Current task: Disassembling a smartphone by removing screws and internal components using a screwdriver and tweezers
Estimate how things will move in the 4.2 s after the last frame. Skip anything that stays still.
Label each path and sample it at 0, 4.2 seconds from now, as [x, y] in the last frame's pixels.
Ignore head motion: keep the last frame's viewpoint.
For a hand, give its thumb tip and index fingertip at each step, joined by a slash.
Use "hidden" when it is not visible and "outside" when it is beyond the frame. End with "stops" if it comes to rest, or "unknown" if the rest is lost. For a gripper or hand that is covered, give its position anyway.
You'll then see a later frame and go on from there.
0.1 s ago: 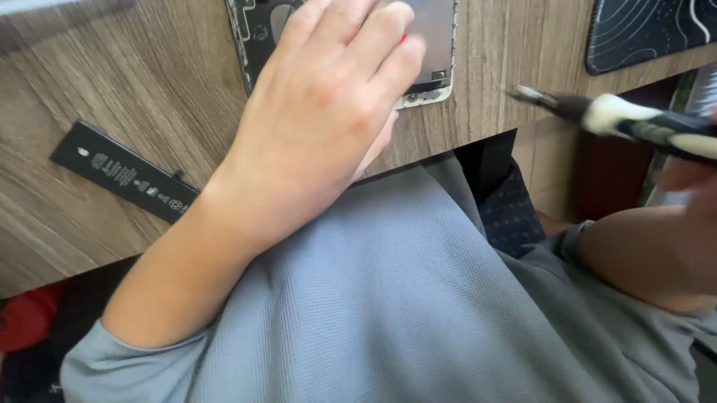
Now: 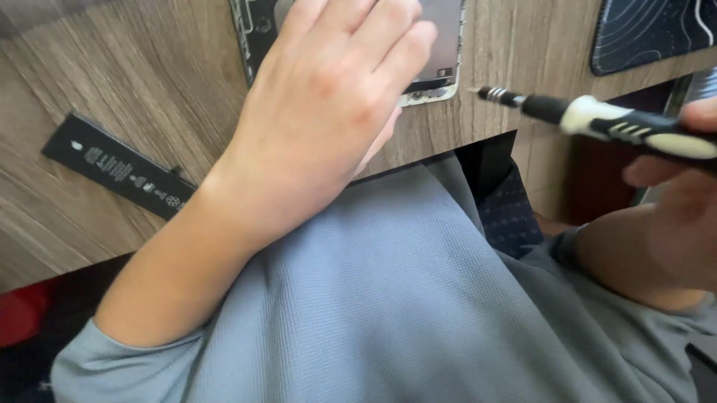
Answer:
left hand: [394, 75]/[408, 54] [394, 35]/[409, 45]

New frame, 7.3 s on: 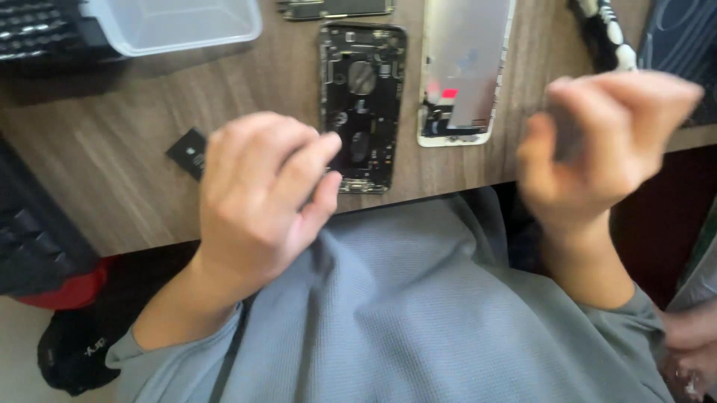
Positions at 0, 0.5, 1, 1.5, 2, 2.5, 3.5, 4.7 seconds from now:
black curved tweezers: hidden [353, 85] [392, 152] [450, 249] [552, 54] outside outside outside
left hand: [330, 160]/[329, 140] [340, 119]/[307, 122] [320, 111]/[321, 139] [410, 278]/[421, 261] [348, 191]/[352, 180] [342, 181]/[338, 164] [347, 181]/[338, 167] [329, 109]/[284, 34]
right hand: [544, 110]/[559, 84] [491, 95]/[507, 68] [547, 75]/[551, 57] [449, 276]/[402, 240] [543, 57]/[551, 43] outside outside outside/[448, 6]

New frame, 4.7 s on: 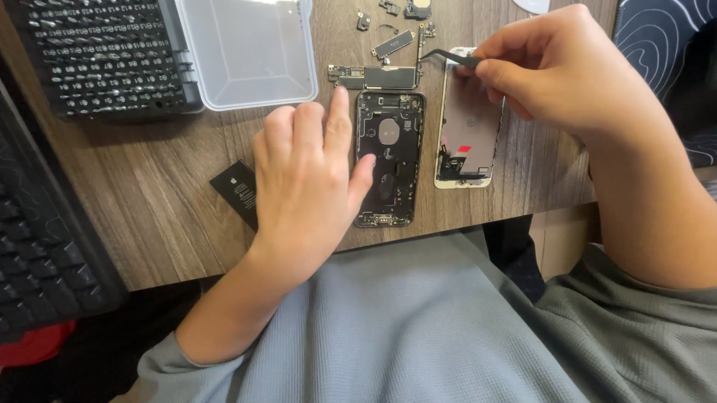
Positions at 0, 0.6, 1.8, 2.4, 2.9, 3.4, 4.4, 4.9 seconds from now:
black curved tweezers: [466, 60] [476, 53] hidden hidden hidden hidden [418, 208] [417, 207]
phone logic board: [383, 77] [395, 67] [456, 34] stops
small rectangular vibration motor: [393, 45] [393, 45] [393, 45] hidden hidden hidden [378, 209] [380, 206]
left hand: [367, 154]/[342, 96] [365, 150]/[342, 95] [362, 168]/[359, 143] [358, 171]/[355, 146] [360, 173]/[356, 147] [359, 173]/[352, 148] [340, 177]/[352, 160] [369, 230]/[359, 167]
right hand: [484, 72]/[466, 81] [493, 65]/[483, 74] unknown

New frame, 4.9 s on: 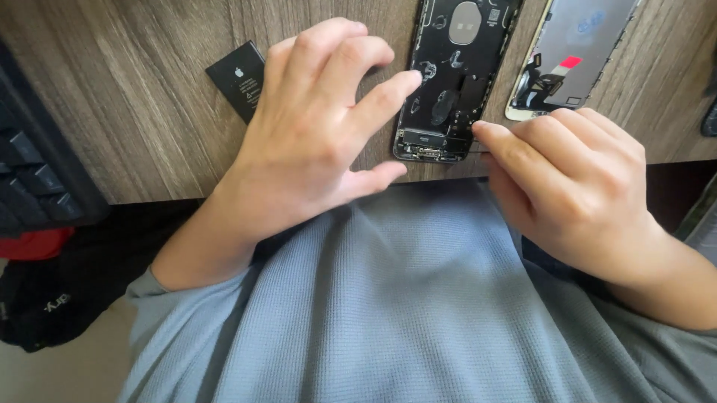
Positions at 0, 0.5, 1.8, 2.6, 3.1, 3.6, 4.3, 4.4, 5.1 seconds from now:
black curved tweezers: [472, 146] [473, 143] [458, 143] [453, 139] [476, 186] [380, 122] [451, 142] [450, 140] [449, 136]
small rectangular vibration motor: [423, 139] [425, 139] [446, 94] stops
right hand: [492, 139]/[485, 130] [497, 134]/[489, 132] [478, 145]/[468, 134] [475, 136]/[467, 133] [515, 177]/[498, 177] [428, 130]/[408, 111] [471, 139]/[463, 134] [470, 137]/[463, 133] [471, 131]/[463, 133]

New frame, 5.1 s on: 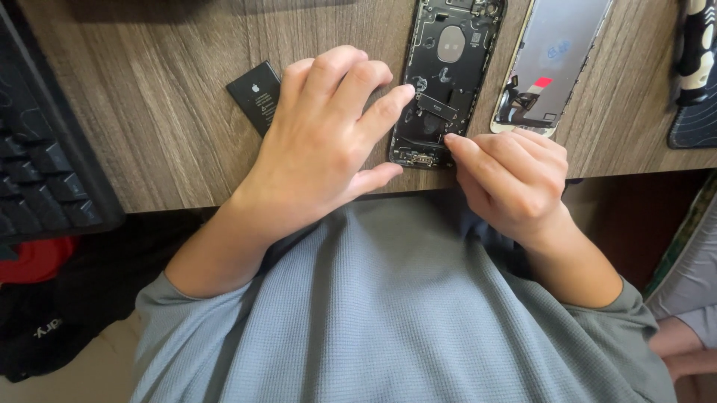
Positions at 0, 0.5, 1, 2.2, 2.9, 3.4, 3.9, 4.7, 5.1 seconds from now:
black curved tweezers: [443, 146] [440, 147] [580, 41] [473, 126] [461, 142] stops
small rectangular vibration motor: [437, 107] [437, 107] [437, 107] [437, 112] [421, 137] [420, 137] [419, 137] [419, 134] [416, 140]
left hand: [399, 168]/[403, 90] [397, 171]/[403, 89] [398, 173]/[406, 100] [401, 172]/[404, 100] [401, 171]/[403, 100] [402, 170]/[405, 101] [400, 171]/[400, 113] [400, 171]/[398, 111] [400, 171]/[401, 106]
right hand: [462, 141]/[455, 142] [459, 142]/[453, 143] [597, 57]/[581, 41] [506, 132]/[488, 124] [493, 136]/[475, 138] [496, 132]/[474, 131] [496, 130]/[475, 129] [496, 127]/[478, 132] [494, 130]/[472, 134]

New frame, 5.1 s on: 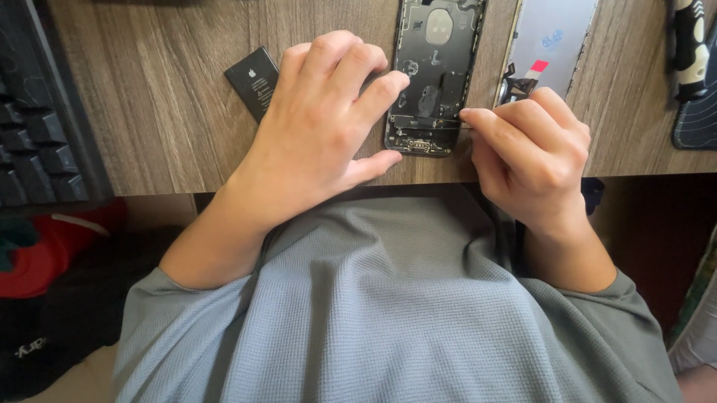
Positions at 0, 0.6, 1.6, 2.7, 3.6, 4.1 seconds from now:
black curved tweezers: [457, 124] [454, 127] [472, 125] [421, 205] hidden hidden
small rectangular vibration motor: [413, 123] [412, 127] [414, 128] hidden [379, 134] [386, 133]
left hand: [398, 157]/[397, 79] [397, 159]/[392, 88] [403, 154]/[395, 98] [399, 216]/[387, 134] [374, 142]/[365, 125] [384, 150]/[383, 102]
right hand: [491, 110]/[469, 116] [487, 113]/[466, 117] [500, 116]/[479, 110] [435, 214]/[441, 183] [402, 113]/[413, 112] [403, 107]/[416, 112]

